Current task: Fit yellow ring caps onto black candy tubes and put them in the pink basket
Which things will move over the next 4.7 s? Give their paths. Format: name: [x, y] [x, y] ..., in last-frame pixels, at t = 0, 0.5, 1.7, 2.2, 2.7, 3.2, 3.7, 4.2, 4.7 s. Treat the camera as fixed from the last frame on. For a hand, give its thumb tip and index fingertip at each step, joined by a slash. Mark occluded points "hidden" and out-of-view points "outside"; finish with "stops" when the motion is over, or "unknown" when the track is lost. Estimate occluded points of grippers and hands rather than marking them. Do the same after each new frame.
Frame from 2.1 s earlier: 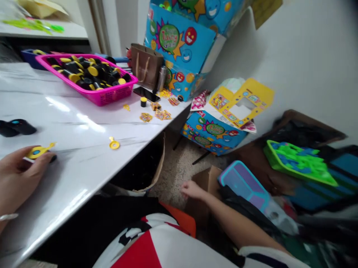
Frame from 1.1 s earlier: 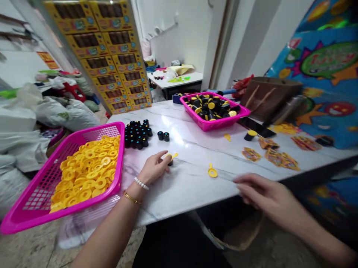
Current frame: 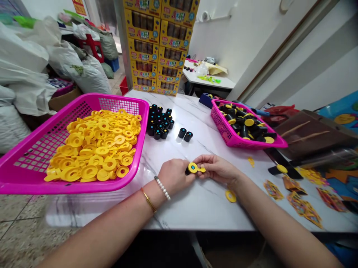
black candy tube: [189, 171] [191, 167] [200, 162] [208, 162] hidden hidden hidden hidden hidden
yellow ring cap: [193, 167] [192, 164] [204, 163] [213, 167] hidden hidden hidden hidden hidden
yellow ring cap: [231, 196] [231, 196] [231, 196] [231, 196] [231, 196] [229, 192] [213, 170] [199, 150] [199, 152]
black candy tube: [189, 136] [189, 136] [189, 136] [189, 136] [189, 136] [189, 136] [189, 136] [186, 154] [186, 158]
left hand: [196, 174]/[190, 173] [193, 171]/[189, 168] [191, 174]/[188, 150] [191, 174]/[189, 154] [192, 174]/[191, 163] [193, 173]/[191, 165] [190, 148]/[185, 140] [190, 157]/[188, 154] [187, 163]/[188, 157]
right hand: [201, 167]/[194, 164] [190, 163]/[191, 165] [206, 158]/[204, 155] [216, 169]/[211, 163] [253, 130]/[260, 118] [226, 194]/[226, 186] [203, 136]/[197, 133] [196, 153]/[193, 151] [194, 158]/[198, 160]

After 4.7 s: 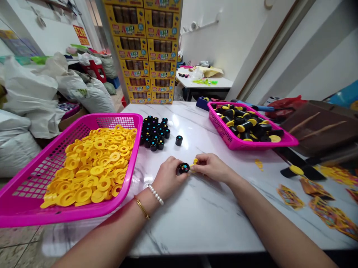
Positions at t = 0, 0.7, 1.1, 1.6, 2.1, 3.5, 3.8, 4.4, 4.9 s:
yellow ring cap: [195, 162] [186, 168] [185, 166] [184, 168] [187, 170] hidden hidden hidden hidden
yellow ring cap: hidden hidden hidden hidden hidden hidden [142, 143] [176, 134] [182, 146]
left hand: [185, 173]/[186, 167] [188, 175]/[187, 173] [189, 173]/[185, 176] [190, 170]/[188, 175] [191, 178]/[192, 178] unknown
right hand: [191, 168]/[196, 170] [182, 159]/[183, 167] [180, 159]/[183, 168] [183, 159]/[180, 163] [185, 169]/[185, 166] [110, 172]/[106, 172] [150, 141]/[146, 130] [176, 135]/[179, 137] [185, 144]/[186, 145]

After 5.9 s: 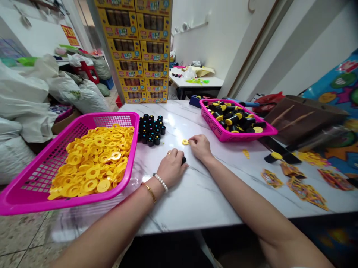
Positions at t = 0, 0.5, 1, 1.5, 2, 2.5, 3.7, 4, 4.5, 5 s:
black candy tube: [183, 160] [179, 160] [167, 149] [164, 154] stops
small colored candy beads: hidden hidden [170, 172] [170, 172] hidden hidden [170, 240] [159, 243] [150, 245] [148, 251]
left hand: [186, 165]/[185, 159] [186, 163]/[184, 157] [174, 149]/[170, 144] [169, 157]/[163, 150] [174, 227]/[180, 250] [169, 211]/[169, 203] [167, 216]/[175, 208] [156, 220]/[165, 213] [147, 221]/[158, 217] unknown
right hand: [191, 140]/[189, 140] [178, 141]/[175, 139] [177, 150]/[175, 150] [166, 185]/[171, 162] [153, 189]/[163, 165] [162, 183]/[157, 177] [171, 230]/[163, 223] [169, 223]/[163, 214] [155, 219]/[148, 211] [142, 267]/outside

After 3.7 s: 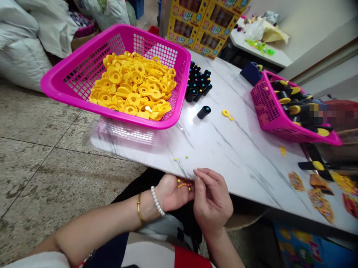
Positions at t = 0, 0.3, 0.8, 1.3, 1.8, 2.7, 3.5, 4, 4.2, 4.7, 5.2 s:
black candy tube: [204, 112] [204, 112] [204, 112] [204, 112] [204, 111] [206, 172] [199, 169] [200, 164] [196, 164] [206, 170] [197, 171]
small colored candy beads: [184, 185] [175, 183] [168, 182] [170, 185] [172, 189] [188, 159] [196, 153] [197, 158] [197, 159] [196, 161] [194, 163]
left hand: [189, 168]/[200, 165] [180, 167]/[191, 165] [172, 164]/[185, 165] unknown
right hand: [200, 179]/[197, 171] [197, 173]/[194, 165] [186, 165]/[182, 157] [171, 193]/[165, 191] [206, 111]/[210, 102] [208, 178]/[209, 165] [202, 174]/[204, 161] [201, 169]/[205, 159] [199, 170]/[203, 160] [204, 169]/[207, 162] [203, 176]/[209, 170]

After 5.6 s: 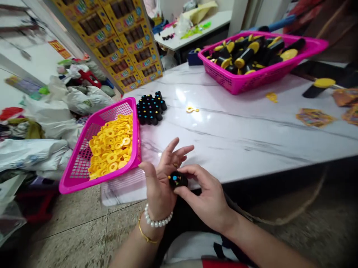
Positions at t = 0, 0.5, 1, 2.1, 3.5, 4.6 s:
black candy tube: [178, 180] [179, 172] [173, 167] [166, 167] [170, 171] [174, 170]
yellow ring cap: [190, 109] [190, 109] [190, 109] [190, 109] [196, 172] [187, 162]
small colored candy beads: [174, 179] [179, 172] [173, 169] hidden hidden hidden
left hand: [140, 162]/[180, 140] [145, 152]/[181, 137] [176, 175]/[176, 161] [169, 172]/[164, 164] [174, 176]/[171, 165] [177, 174]/[175, 164]
right hand: [178, 186]/[177, 174] [178, 178]/[177, 163] [183, 172]/[173, 162] [116, 139]/[119, 132] [194, 194]/[184, 173] [176, 159]/[180, 160]

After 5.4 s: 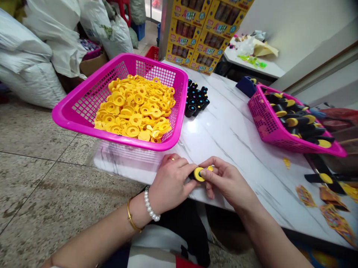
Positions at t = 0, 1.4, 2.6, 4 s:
black candy tube: hidden hidden [216, 119] [192, 166]
left hand: [201, 181]/[200, 173] [193, 183]/[198, 168] [196, 173]/[193, 150] [192, 173]/[196, 160]
right hand: [199, 170]/[200, 170] [207, 180]/[201, 165] [216, 121]/[217, 116] [159, 128]/[164, 124]

